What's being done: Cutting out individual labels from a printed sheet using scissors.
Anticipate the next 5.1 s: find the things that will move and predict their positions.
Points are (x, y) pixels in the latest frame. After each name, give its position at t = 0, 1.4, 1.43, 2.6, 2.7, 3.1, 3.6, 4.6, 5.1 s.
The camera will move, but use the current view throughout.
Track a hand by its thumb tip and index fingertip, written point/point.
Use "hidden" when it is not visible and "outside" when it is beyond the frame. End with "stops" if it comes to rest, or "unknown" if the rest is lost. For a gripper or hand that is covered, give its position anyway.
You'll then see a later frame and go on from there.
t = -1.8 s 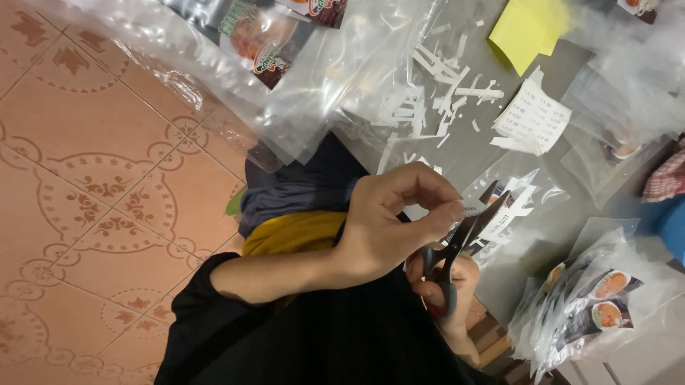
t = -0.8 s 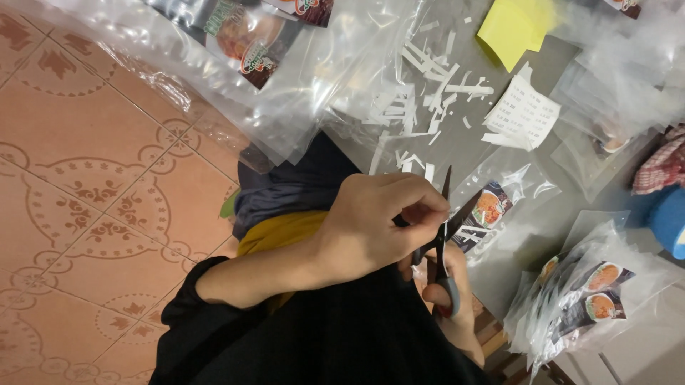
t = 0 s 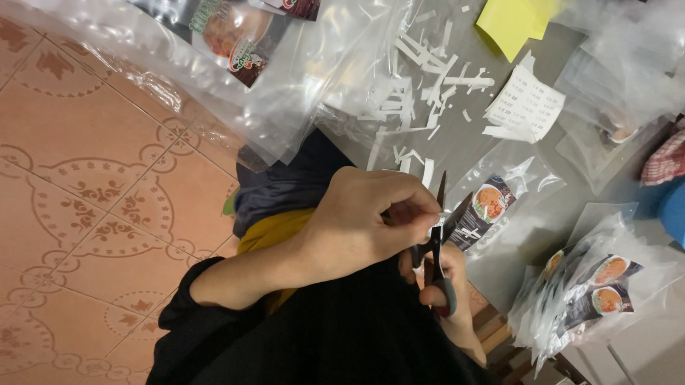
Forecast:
small white date label: (442, 217) (445, 223) (445, 223) (453, 228) (451, 227) (442, 230) (441, 228) (455, 189) (451, 223)
left hand: (430, 220)/(428, 211) (441, 222)/(435, 212) (441, 221)/(434, 212) (445, 225)/(433, 220) (438, 226)/(432, 218) (434, 233)/(428, 222) (435, 229)/(428, 223) (445, 208)/(440, 164) (449, 224)/(441, 197)
right hand: (439, 301)/(410, 276) (438, 298)/(413, 276) (437, 298)/(413, 277) (432, 297)/(404, 268) (426, 298)/(411, 271) (441, 305)/(417, 277) (428, 300)/(418, 274) (423, 291)/(402, 270) (438, 315)/(420, 290)

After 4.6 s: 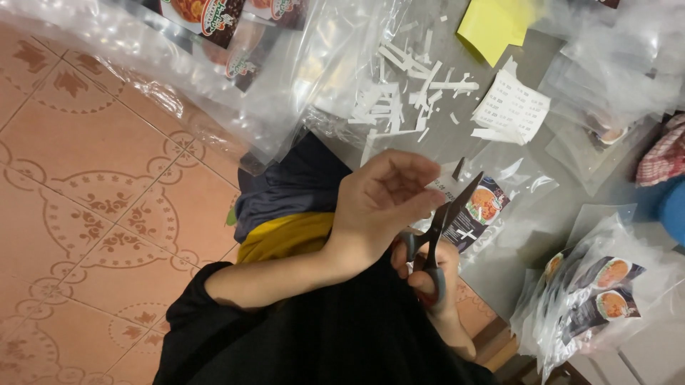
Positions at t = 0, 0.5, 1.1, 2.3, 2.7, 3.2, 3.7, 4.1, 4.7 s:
grey and red handled scissors: (439, 225) (438, 242) (433, 247) (431, 247) (429, 241) (436, 191) (518, 238) (487, 266) (461, 282)
small white date label: (444, 184) (439, 213) (427, 215) (427, 218) (424, 210) (412, 149) (439, 236) (469, 252) (502, 257)
left hand: (436, 202)/(429, 161) (437, 214)/(429, 189) (430, 222)/(411, 183) (430, 227)/(409, 200) (422, 216)/(393, 197) (408, 155)/(406, 147) (438, 242)/(436, 231) (465, 255)/(460, 254) (497, 258)/(493, 255)
right hand: (419, 285)/(401, 269) (432, 305)/(419, 287) (428, 306)/(415, 283) (414, 304)/(417, 288) (401, 287)/(415, 282) (415, 228)/(408, 230) (431, 245)/(446, 238) (469, 293)/(444, 273) (470, 323)/(430, 282)

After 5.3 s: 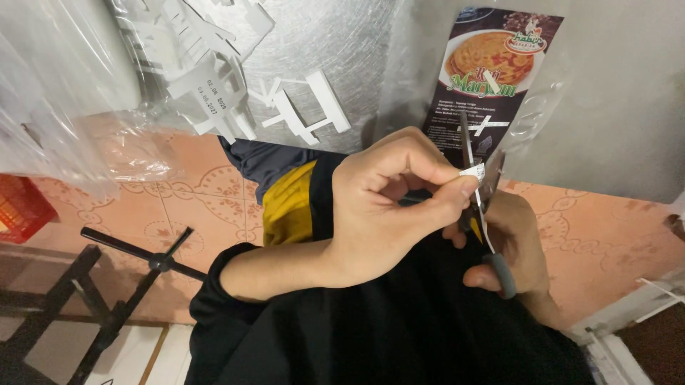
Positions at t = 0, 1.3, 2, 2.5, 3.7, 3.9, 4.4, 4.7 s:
grey and red handled scissors: (478, 209) (476, 209) (486, 196) (480, 192) (424, 175) (400, 179) (405, 178) (409, 178)
small white date label: (473, 173) (472, 180) (485, 164) (474, 164) (390, 143) (375, 142) (364, 149) (360, 152)
left hand: (466, 185)/(452, 194) (465, 193)/(447, 199) (469, 186)/(471, 169) (458, 173)/(454, 168) (378, 164)/(374, 158) (364, 166)/(362, 160) (352, 171)/(348, 161) (348, 170)/(345, 164)
right hand: (473, 284)/(461, 234) (468, 281)/(460, 235) (457, 261)/(470, 233) (450, 261)/(467, 230) (407, 265)/(428, 224) (380, 272)/(410, 226) (382, 265)/(414, 229) (383, 257)/(417, 227)

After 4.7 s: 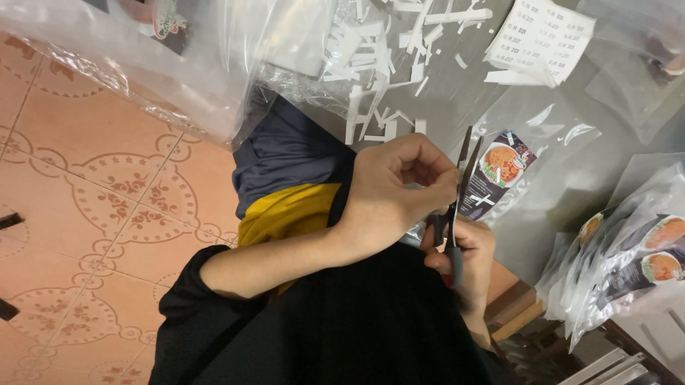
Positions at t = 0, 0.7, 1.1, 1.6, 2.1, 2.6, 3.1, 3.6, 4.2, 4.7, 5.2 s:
grey and red handled scissors: (455, 206) (447, 197) (482, 188) (601, 236) (616, 250) (568, 211) (438, 198) (433, 198) (437, 194) stops
small white date label: (459, 174) (451, 160) (423, 151) (464, 165) (497, 177) stops
white date label piece with ragged paper strips: (355, 109) (355, 109) (355, 109) (355, 109) (372, 97) (391, 83) (416, 126) (407, 147) (411, 150) (409, 147) (407, 145)
left hand: (452, 184)/(448, 179) (443, 174)/(435, 172) (416, 157)/(412, 159) (487, 195)/(474, 194) (467, 121)/(451, 97) (402, 99)/(390, 45) (414, 144)/(408, 127) (411, 166)/(415, 112) (413, 168)/(427, 101) (414, 167)/(423, 89) (415, 158)/(420, 86)
right hand: (429, 261)/(430, 248) (412, 245)/(431, 247) (457, 245)/(431, 214) (564, 273)/(533, 233) (572, 275)/(541, 239) (528, 250)/(500, 218) (418, 254)/(432, 235) (412, 250)/(428, 236) (419, 255)/(423, 237) (412, 249)/(422, 235) (408, 249)/(422, 235)

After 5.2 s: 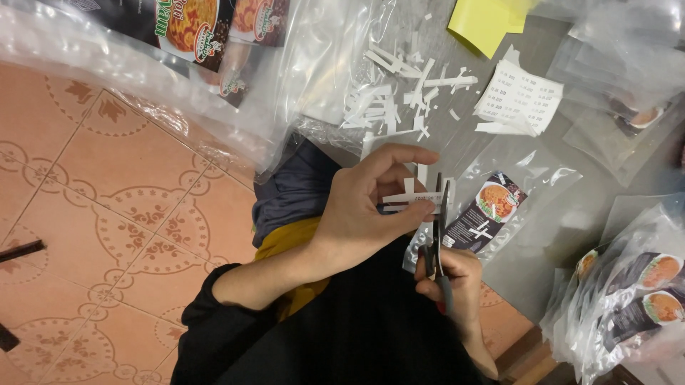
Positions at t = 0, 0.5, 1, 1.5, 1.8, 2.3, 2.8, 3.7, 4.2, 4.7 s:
grey and red handled scissors: (438, 237) (438, 236) (440, 229) (441, 226) (432, 238) (428, 247) (426, 255) (431, 248) stops
white date label piece with ragged paper strips: (422, 198) (422, 198) (426, 192) (427, 177) (429, 178) (430, 188) (428, 190) (427, 220) stops
left hand: (429, 208)/(432, 157) (429, 209)/(434, 160) (427, 211)/(431, 164) (409, 188)/(405, 180) (402, 180)/(400, 177) (400, 195)/(397, 189) (407, 209)/(408, 195) (406, 226)/(409, 220) stops
right hand: (414, 286)/(423, 275) (413, 285)/(425, 281) (409, 279)/(424, 278) (411, 269)/(425, 274) (414, 287)/(415, 277) (425, 302)/(415, 282) (424, 310)/(404, 277) (427, 306)/(421, 287) (424, 307)/(419, 281) (422, 307)/(425, 289)

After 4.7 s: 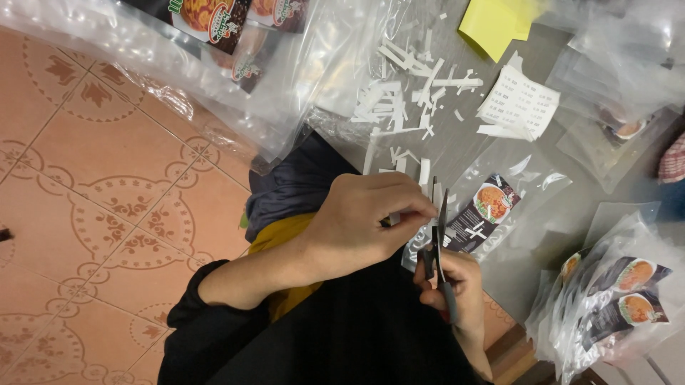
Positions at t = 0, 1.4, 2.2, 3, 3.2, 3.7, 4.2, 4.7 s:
grey and red handled scissors: (437, 246) (446, 233) (428, 242) (437, 243) (436, 243) (437, 243) (441, 243) (444, 236)
white date label piece with ragged paper strips: (435, 216) (441, 191) (435, 176) (432, 214) (431, 215) (433, 215) (443, 216) (433, 209)
left hand: (421, 215)/(426, 211) (430, 204)/(420, 171) (423, 195)/(429, 187) (422, 218)/(427, 204) (423, 219)/(428, 205) (425, 219)/(431, 206) (435, 222)/(436, 209) (435, 226)/(446, 171)
right hand: (428, 299)/(425, 282) (424, 286)/(421, 278) (422, 302)/(407, 275) (439, 303)/(415, 272) (439, 304)/(414, 274) (431, 307)/(419, 281) (438, 306)/(416, 275) (447, 299)/(410, 262)

